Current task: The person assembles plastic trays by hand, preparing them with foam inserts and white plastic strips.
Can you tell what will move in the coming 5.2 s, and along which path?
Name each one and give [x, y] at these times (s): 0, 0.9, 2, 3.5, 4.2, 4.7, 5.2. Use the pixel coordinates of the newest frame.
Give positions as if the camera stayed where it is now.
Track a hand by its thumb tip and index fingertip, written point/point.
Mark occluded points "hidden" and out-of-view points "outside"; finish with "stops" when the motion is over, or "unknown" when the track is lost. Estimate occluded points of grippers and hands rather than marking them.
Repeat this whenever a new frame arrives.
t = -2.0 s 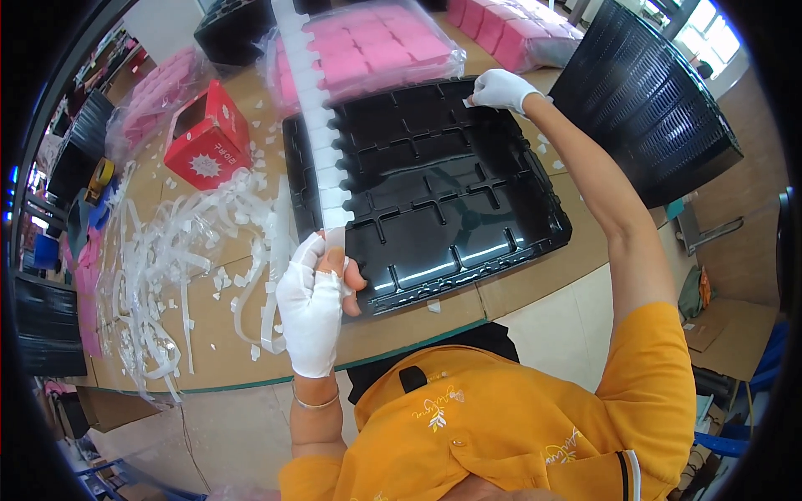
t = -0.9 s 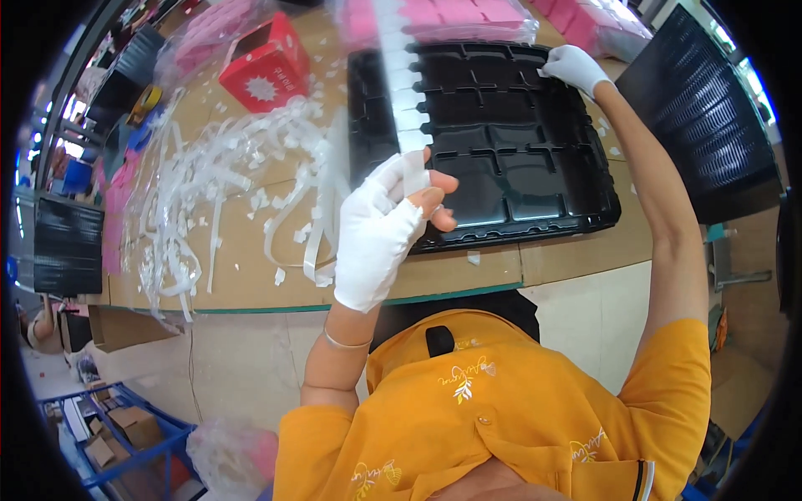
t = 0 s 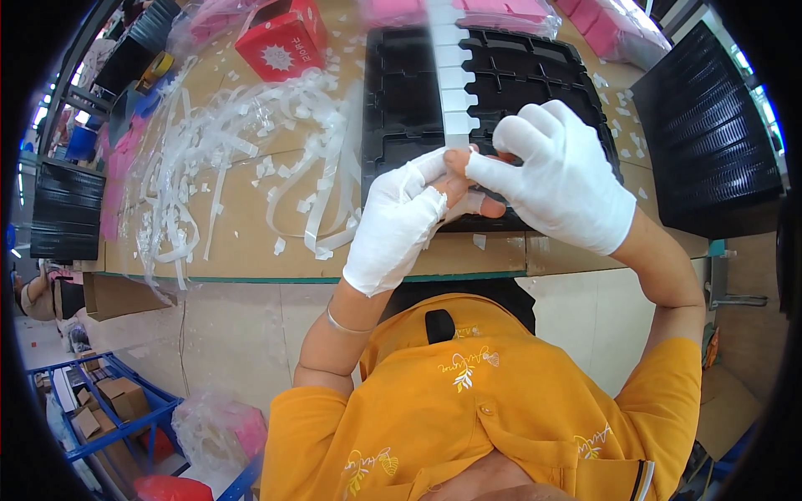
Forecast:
long white adhesive tab strip: [454, 100] [464, 89] [464, 91] [431, 75] [426, 77] [456, 100] [475, 102]
small white tab backing: [457, 142] [474, 131] [584, 146] [580, 159] [603, 140] hidden hidden
small white tab backing: hidden hidden hidden hidden hidden [461, 141] [476, 148]
left hand: [460, 173]/[476, 151] [473, 165]/[488, 141] [478, 171]/[486, 145] [474, 160]/[472, 124] [455, 151]/[455, 124] [462, 156]/[478, 149] [462, 162]/[464, 140]
right hand: [495, 190]/[479, 165] [505, 178]/[494, 160] [587, 104]/[567, 84] [591, 156]/[589, 155] [618, 136]/[615, 130] [519, 135]/[509, 118] [491, 139]/[494, 152]

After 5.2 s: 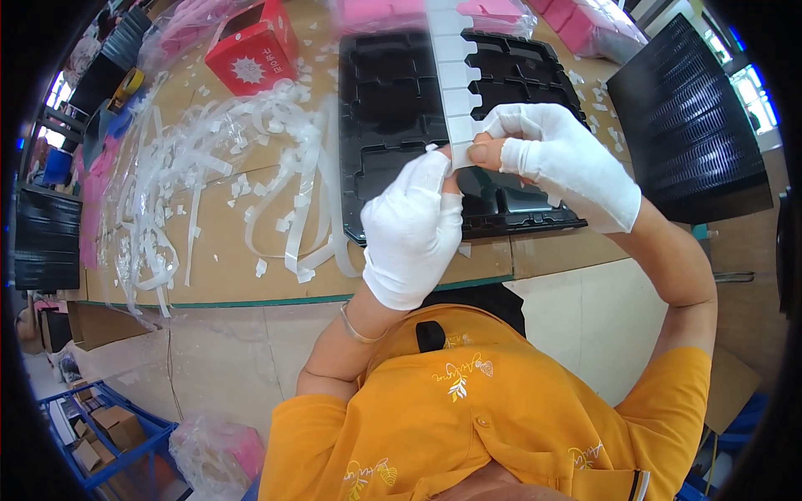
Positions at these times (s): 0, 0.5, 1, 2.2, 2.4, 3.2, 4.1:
long white adhesive tab strip: [457, 106] [388, 82] [267, 50] [363, 37] stops
small white tab backing: [462, 154] [575, 176] [570, 176] [570, 176] [570, 176] hidden [565, 180]
left hand: [448, 170]/[449, 147] [394, 160]/[396, 138] [231, 135]/[227, 123] [105, 223]/[106, 212] [491, 134]/[491, 115] [559, 172]/[549, 163] [553, 163]/[566, 166]
right hand: [478, 146]/[480, 157] [585, 172]/[585, 179] [594, 168]/[599, 166] [618, 156]/[619, 143] [601, 115]/[601, 105] [604, 95]/[600, 94] [601, 99]/[597, 91]

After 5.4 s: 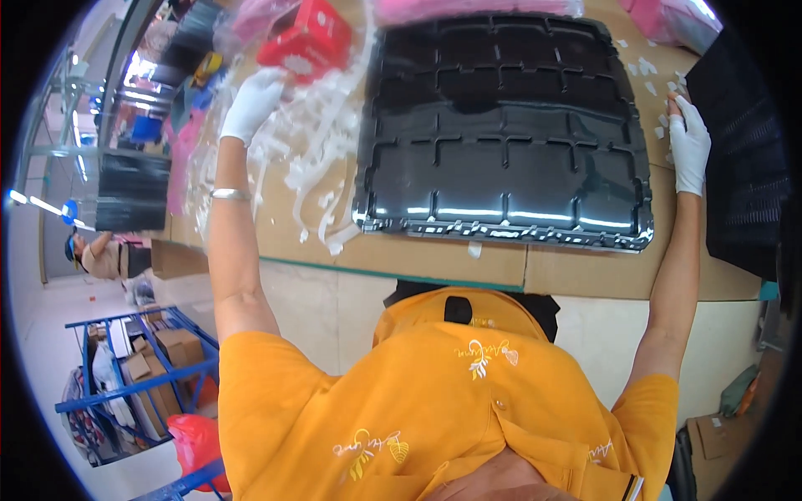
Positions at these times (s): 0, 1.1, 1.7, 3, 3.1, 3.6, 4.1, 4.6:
pink foam insert sheet: [476, 5] [476, 5] outside outside outside [497, 86] [501, 127] [509, 135]
left hand: [291, 84]/[298, 75] [392, 19]/outside [412, 25]/outside [378, 4]/outside [369, 23]/[371, 12] [379, 160]/[391, 148] [373, 201]/[379, 195] [379, 265]/[366, 202]
right hand: [672, 104]/[671, 93] [572, 3]/outside outside outside outside [647, 188]/[629, 158] [638, 210]/[620, 181] [636, 244]/[652, 227]

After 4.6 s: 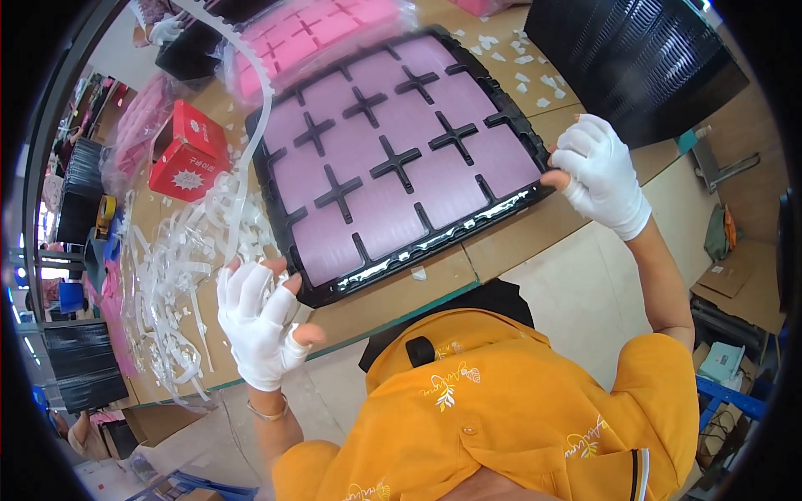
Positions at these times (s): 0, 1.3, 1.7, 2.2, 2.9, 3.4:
pink foam insert sheet: [391, 153] [377, 140] [381, 144] [371, 145] stops
left hand: [336, 325]/[296, 275] [246, 115]/[260, 92] [275, 133]/[285, 130] [254, 77]/[224, 63] [212, 149]/[197, 126] [204, 158]/[196, 136]
right hand: [545, 179]/[550, 157] [448, 59]/[423, 63] [445, 57]/[421, 61] [448, 45]/[421, 42] [482, 32]/[470, 21] [441, 14]/[417, 0]

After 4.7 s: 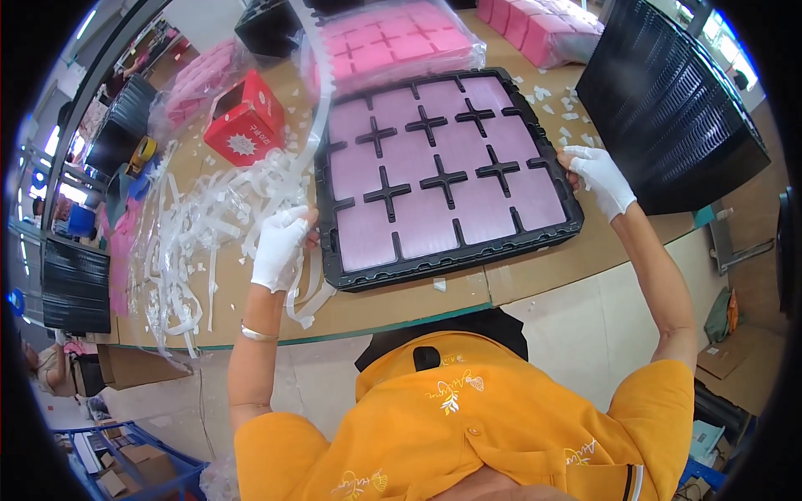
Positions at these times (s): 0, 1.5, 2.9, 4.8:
black plastic tray: [441, 175] [538, 30] [711, 41] [701, 60]
pink foam insert sheet: [439, 170] [536, 26] [713, 36] [704, 58]
left hand: [312, 212]/[318, 211] [485, 91]/[486, 70] outside [716, 91]/[692, 71]
right hand: [561, 155]/[555, 155] [678, 125]/[650, 115] unknown

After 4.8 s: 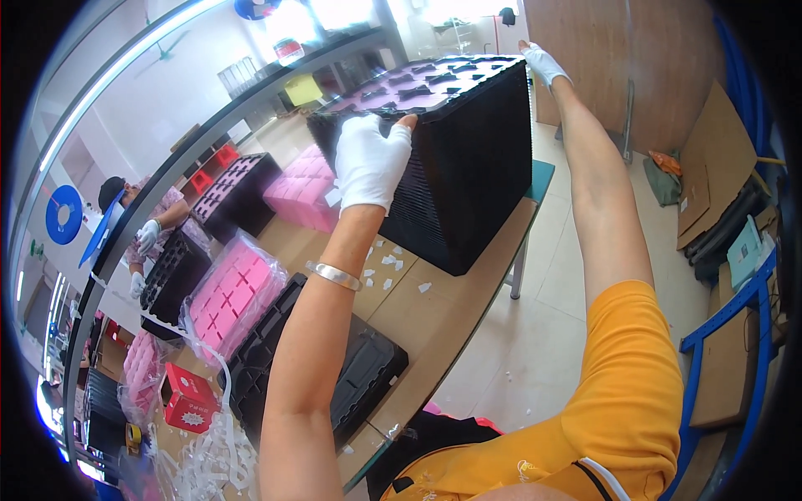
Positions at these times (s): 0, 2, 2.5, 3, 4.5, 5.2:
black plastic tray: [420, 88] [279, 164] stops
pink foam insert sheet: [416, 84] hidden [256, 177] [256, 177] [256, 177] hidden
left hand: [409, 122]/[385, 135] [85, 399]/[45, 351] [91, 417]/[56, 384] [117, 395]/[88, 380] [239, 380]/[228, 366] [243, 378]/[228, 365]

